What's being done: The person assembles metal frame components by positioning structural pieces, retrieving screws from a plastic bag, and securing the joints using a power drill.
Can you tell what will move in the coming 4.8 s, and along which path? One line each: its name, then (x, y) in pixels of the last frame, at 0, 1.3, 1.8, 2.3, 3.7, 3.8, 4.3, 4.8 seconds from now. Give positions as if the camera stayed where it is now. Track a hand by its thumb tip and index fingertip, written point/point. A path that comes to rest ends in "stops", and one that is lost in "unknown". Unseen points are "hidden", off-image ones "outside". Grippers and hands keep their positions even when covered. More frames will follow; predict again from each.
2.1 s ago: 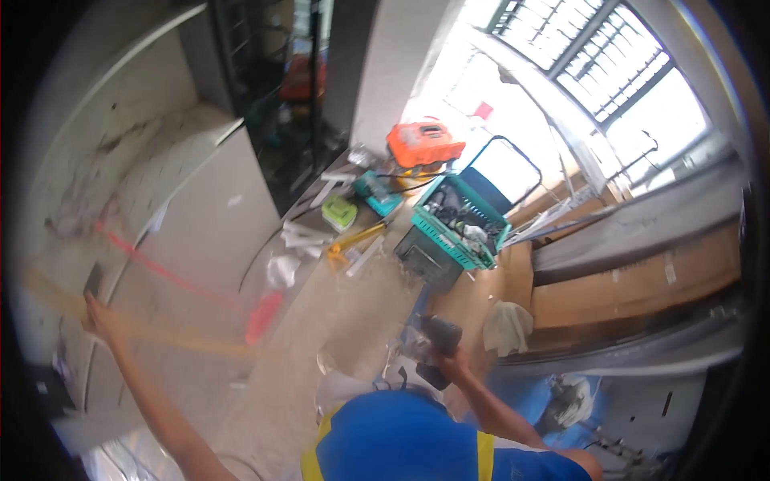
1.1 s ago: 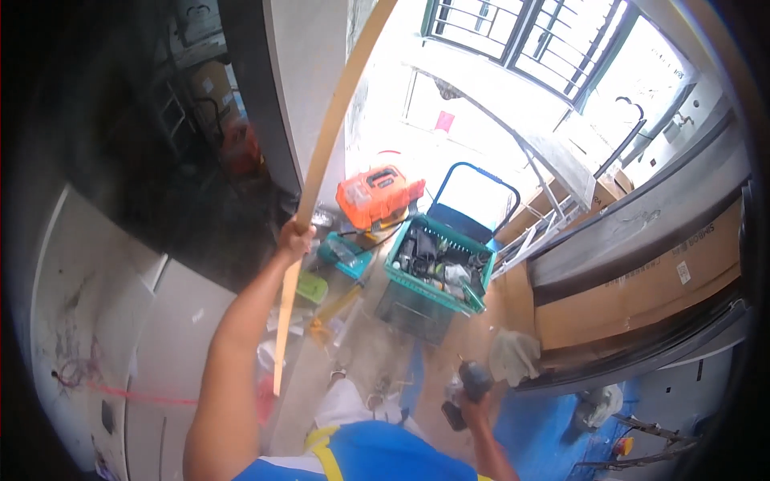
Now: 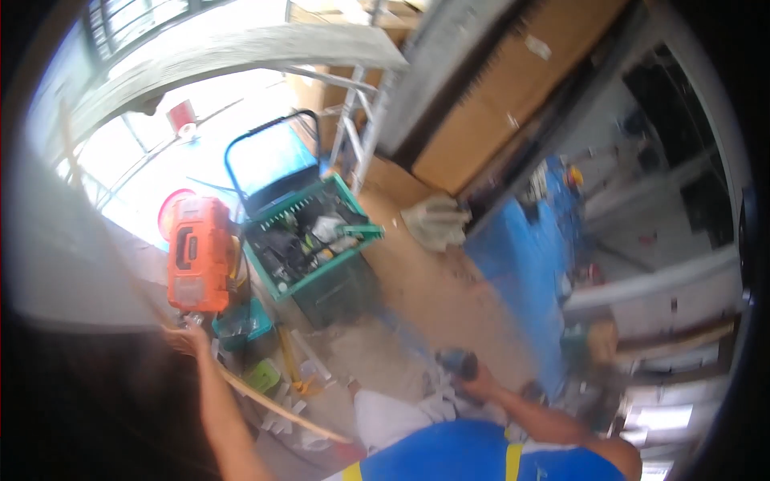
long thin wooden strip: (178, 334) (417, 420) stops
cordless power drill: (457, 364) (495, 308) (411, 281) (351, 274) hidden hidden hidden hidden
small clear plastic bag of screws: (440, 380) (464, 329) (355, 310) (310, 307) hidden hidden hidden hidden
left hand: (179, 328)/(156, 337) (469, 332)/(468, 323) (360, 306)/(358, 308) (324, 308)/(313, 320) (463, 189)/(456, 185) (482, 169)/(477, 166) (539, 103)/(530, 96) (537, 88)/(530, 77)
right hand: (449, 378)/(449, 366) (497, 324)/(494, 317) (425, 286)/(411, 266) (359, 287)/(342, 280) (584, 96)/(588, 97) (580, 90)/(584, 92) (579, 86)/(569, 90) (578, 88)/(572, 98)

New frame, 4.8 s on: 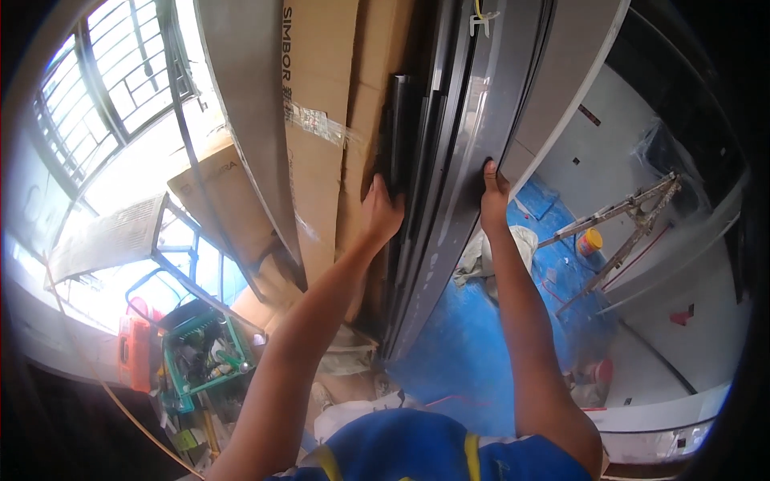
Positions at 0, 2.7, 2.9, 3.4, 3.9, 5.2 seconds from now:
shorter dark grooved metal track: (392, 198) outside outside outside (393, 472) (358, 463)
left hand: (398, 191)/(382, 173) (412, 462)/(397, 460) (413, 459)/(400, 458) (374, 448)/(357, 449) (391, 417)/(396, 416) (350, 462)/(356, 461)
right hand: (492, 160)/(487, 184) outside outside (538, 371)/(534, 350) (571, 295)/(566, 279) (449, 366)/(451, 364)

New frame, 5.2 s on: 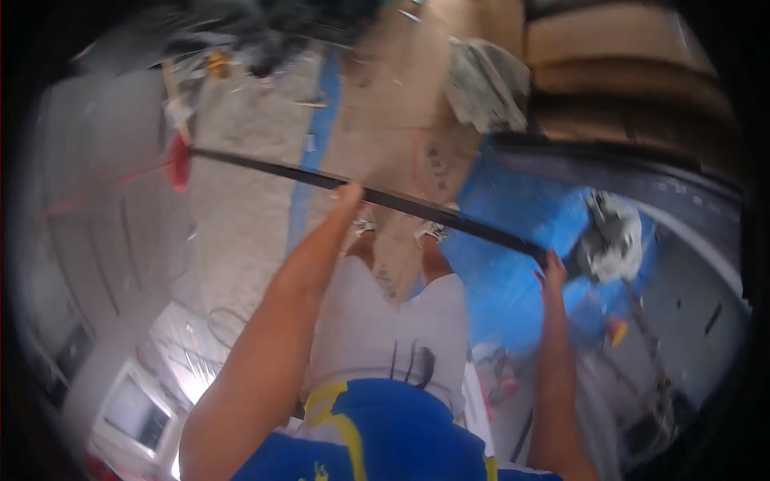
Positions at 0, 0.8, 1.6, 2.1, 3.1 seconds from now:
shorter dark grooved metal track: (367, 195) (389, 136) (416, 128) (414, 190) (414, 190)
left hand: (357, 182)/(359, 187) (376, 140)/(364, 148) (381, 128)/(361, 143) (353, 128)/(318, 151) (625, 218)/(628, 194)
right hand: (550, 251)/(546, 251) (519, 199)/(514, 202) (515, 190)/(510, 197) (497, 187)/(491, 198) unknown

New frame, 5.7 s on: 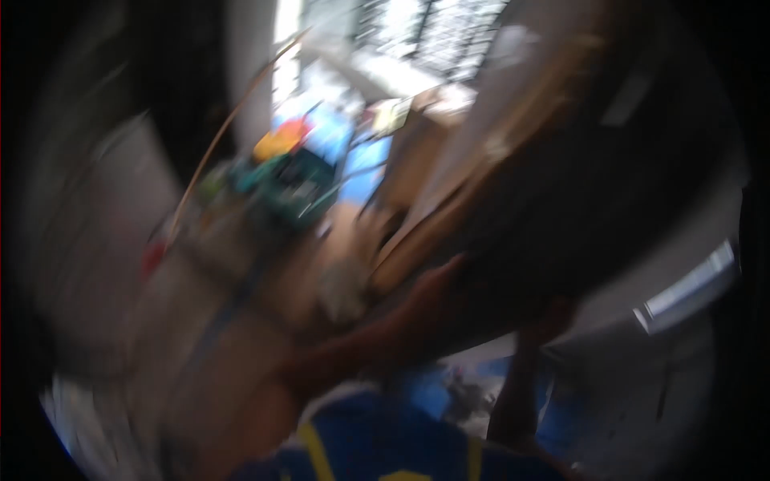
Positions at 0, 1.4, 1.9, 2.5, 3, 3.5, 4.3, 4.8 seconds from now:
long dark metal frame profile: (529, 259) (413, 310) (391, 357) (231, 341) (242, 377) (232, 431) (302, 340) (307, 355)
left hand: (483, 289)/(484, 266) (306, 359)/(302, 333) (307, 332)/(308, 318) (288, 331)/(294, 329) (306, 357)/(310, 357) (306, 340)/(312, 344) (300, 326)/(305, 327) (289, 316)/(303, 308)
right hand: (539, 305)/(559, 298) (495, 281)/(509, 254) unknown

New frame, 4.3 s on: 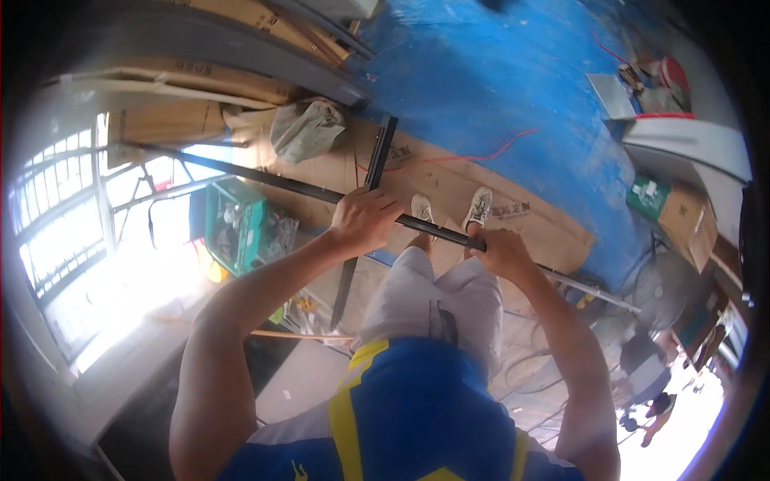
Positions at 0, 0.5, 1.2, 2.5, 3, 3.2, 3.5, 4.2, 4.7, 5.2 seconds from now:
shorter dark grooved metal track: (361, 222) (361, 222) (358, 218) (335, 184) (329, 193) (326, 193) (333, 187) (336, 145) (418, 201) hidden
long dark metal frame profile: (415, 224) (461, 203) (492, 156) (547, 208) (521, 190) (524, 192) (526, 197) (509, 198) stops
left hand: (393, 223)/(390, 216) (387, 224)/(368, 207) (350, 220)/(345, 211) (340, 181)/(334, 171) (327, 190)/(318, 175) (325, 191)/(317, 176) (338, 184)/(328, 172) (333, 153)/(317, 135) (461, 155)/(472, 126) (474, 143)/(490, 111)
right hand: (478, 254)/(481, 237) (500, 217)/(499, 212) (507, 190)/(511, 184) (541, 214)/(544, 211) (550, 219)/(551, 217) (549, 218)/(550, 216) (536, 222)/(543, 214) (513, 164)/(524, 146) (522, 282)/(531, 279) (521, 324)/(522, 322)

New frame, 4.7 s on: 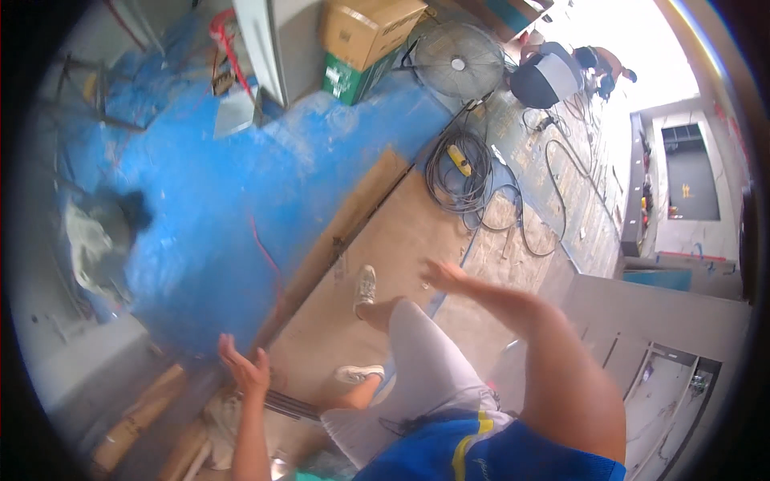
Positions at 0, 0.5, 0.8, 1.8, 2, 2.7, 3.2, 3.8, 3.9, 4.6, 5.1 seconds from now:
long dark metal frame profile: (355, 232) (355, 232) (355, 232) (355, 232) (355, 232) (355, 232) (355, 232) (421, 148) (422, 150) (423, 143) (401, 142)
round wire-cage floor fan: (458, 63) (458, 63) (458, 63) (455, 66) (456, 73) (435, 42) (434, 41) (423, 36) stops
thin black power cord: hidden hidden hidden hidden hidden (454, 33) (454, 33) (413, 91) (410, 101) (440, 98) (437, 101)
left hand: (258, 352)/(229, 338) (242, 347)/(209, 329) (238, 230)/(209, 205) (434, 51)/(437, 35) (438, 54)/(447, 40) (420, 29)/(428, 14) (420, 27)/(424, 11) (408, 101)/(408, 100) (407, 108)/(407, 108) (439, 101)/(441, 97) (405, 62)/(403, 63)
right hand: (419, 278)/(419, 262) (467, 288)/(468, 279) (469, 202)/(471, 193) (481, 90)/(495, 82) (480, 89)/(488, 75) (466, 52)/(468, 37) (469, 48)/(482, 44) (437, 139)/(445, 151) (436, 141)/(441, 152) (428, 132)/(427, 136) (412, 128)/(412, 133)

